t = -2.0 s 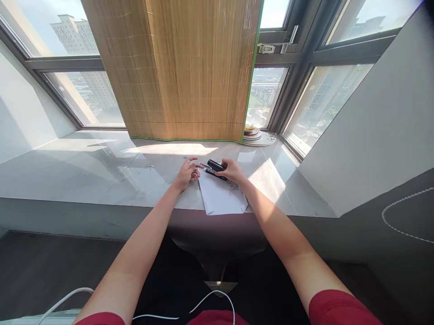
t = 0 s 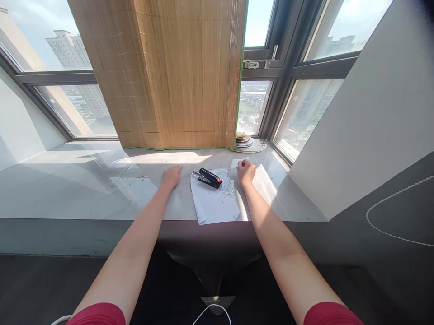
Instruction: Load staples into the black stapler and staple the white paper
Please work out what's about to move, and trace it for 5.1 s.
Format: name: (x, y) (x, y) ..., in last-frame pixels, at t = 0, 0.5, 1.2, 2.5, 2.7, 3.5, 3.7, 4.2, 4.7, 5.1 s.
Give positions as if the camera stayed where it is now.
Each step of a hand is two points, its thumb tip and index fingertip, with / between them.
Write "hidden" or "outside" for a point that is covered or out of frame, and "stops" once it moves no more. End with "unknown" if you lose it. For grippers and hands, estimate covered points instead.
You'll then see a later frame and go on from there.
black stapler: (210, 179) (209, 177) (208, 178) (215, 177) (207, 183) (207, 186) (205, 186) (220, 189) (248, 198) (243, 195)
white paper with handwriting: (215, 197) (215, 197) (215, 197) (215, 197) (215, 197) (215, 197) (215, 197) (208, 198) (205, 197) (208, 194)
left hand: (181, 171)/(183, 169) (188, 179)/(192, 180) (190, 180)/(193, 176) (194, 182)/(197, 179) (196, 186)/(196, 174) (194, 183)/(197, 182) (194, 184)/(197, 182) (194, 184)/(199, 181) (219, 205)/(223, 193) (232, 210)/(230, 192)
right hand: (241, 162)/(239, 167) (208, 178)/(206, 171) (208, 183)/(203, 173) (213, 180)/(209, 172) (208, 186)/(203, 177) (207, 191)/(202, 181) (205, 191)/(202, 181) (220, 192)/(218, 183) (245, 201)/(241, 193) (239, 199)/(235, 189)

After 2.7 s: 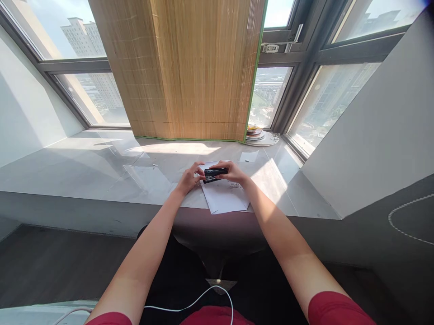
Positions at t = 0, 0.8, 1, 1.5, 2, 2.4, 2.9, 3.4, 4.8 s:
black stapler: (215, 174) (215, 177) (214, 177) (228, 181) (256, 191) (251, 188) (241, 186) (239, 187) (213, 170)
white paper with handwriting: (225, 191) (225, 191) (225, 191) (216, 188) (214, 186) (216, 185) stops
left hand: (205, 176)/(205, 165) (202, 174)/(205, 172) (202, 175)/(206, 173) (202, 175)/(207, 172) (227, 196)/(231, 185) (239, 202)/(238, 184) (241, 201)/(231, 177) (242, 200)/(232, 176) (192, 162)/(194, 159)
right hand: (216, 177)/(212, 168) (215, 181)/(211, 172) (213, 182)/(211, 172) (228, 184)/(227, 174) (253, 194)/(250, 185) (247, 191)/(243, 181) (243, 187)/(234, 180) (242, 188)/(232, 180) (218, 177)/(219, 175)

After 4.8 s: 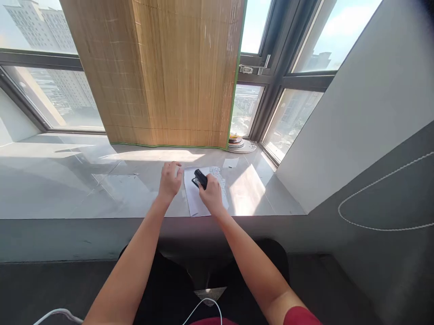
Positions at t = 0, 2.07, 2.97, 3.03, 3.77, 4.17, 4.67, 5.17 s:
black stapler: (200, 179) (197, 187) (197, 187) (197, 187) (197, 187) (195, 184) (199, 181) (200, 181)
white paper with handwriting: (205, 191) (174, 195) (206, 193) stops
left hand: (179, 171)/(181, 168) (138, 180)/(142, 180) (185, 184)/(185, 178) (186, 184)/(186, 178) (187, 185)/(186, 179) (185, 185)/(185, 179) (182, 184)/(185, 178) (177, 182)/(180, 174)
right hand: (205, 185)/(206, 183) (173, 173)/(181, 163) (202, 172)/(209, 166) (204, 173)/(211, 166) (228, 171)/(226, 169) (193, 195)/(195, 181) (205, 183)/(200, 176) (212, 176)/(208, 177)

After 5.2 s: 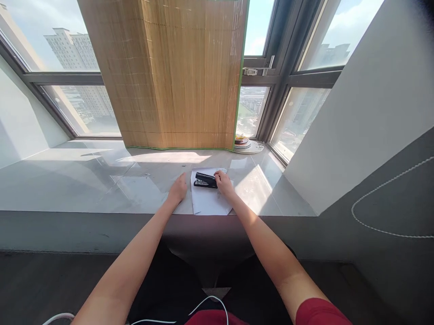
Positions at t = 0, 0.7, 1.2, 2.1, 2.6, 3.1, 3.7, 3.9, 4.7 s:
left hand: (184, 181)/(186, 174) (184, 180)/(187, 175) (185, 179)/(188, 178) (189, 183)/(191, 182) (188, 179)/(190, 182) (186, 176)/(190, 183) (184, 170)/(187, 169) (183, 175)/(187, 176) (185, 176)/(189, 175)
right hand: (217, 175)/(213, 177) (207, 185)/(207, 179) (206, 187)/(199, 187) (201, 183)/(200, 180) (202, 181)/(198, 183) (239, 169)/(238, 168) (240, 173)/(239, 174) (239, 173)/(238, 174) (209, 187)/(207, 176)

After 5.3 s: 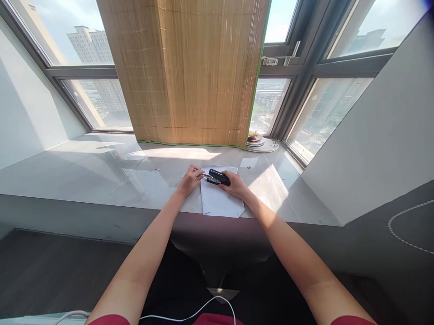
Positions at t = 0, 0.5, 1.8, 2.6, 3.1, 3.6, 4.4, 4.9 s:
black stapler: (218, 178) (218, 179) (217, 179) (222, 182) (221, 181) (266, 195) (255, 197) (252, 199)
left hand: (201, 176)/(205, 173) (202, 177)/(205, 171) (201, 177)/(204, 177) (209, 186)/(206, 175) (209, 184)/(207, 176) (226, 204)/(233, 200) (229, 211)/(238, 203) (230, 214)/(240, 206)
right hand: (220, 185)/(218, 176) (220, 186)/(218, 176) (220, 186)/(218, 176) (223, 182)/(221, 177) (223, 182)/(221, 176) (267, 196)/(265, 189) (259, 199)/(247, 187) (257, 201)/(243, 190)

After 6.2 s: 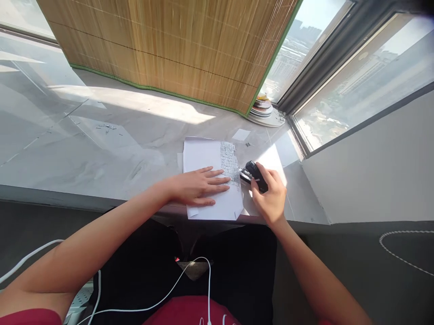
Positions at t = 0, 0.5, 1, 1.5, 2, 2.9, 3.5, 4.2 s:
black stapler: (254, 175) (236, 161) (248, 167) (244, 170) (244, 170) (165, 151) stops
white paper with handwriting: (212, 179) (212, 179) (238, 183) (235, 179) (158, 167) (155, 172) stops
left hand: (215, 204)/(231, 193) (210, 174)/(206, 179) (202, 157)/(191, 169) (191, 146)/(181, 160) (118, 120)/(126, 132) (137, 130)/(143, 125) (100, 119)/(114, 116) (103, 121)/(115, 119)
right hand: (258, 180)/(256, 163) (236, 168)/(241, 156) (247, 176)/(254, 167) (234, 146)/(234, 139) (162, 131)/(165, 120) (164, 155)/(158, 148) (176, 141)/(181, 149) (175, 153)/(172, 155)

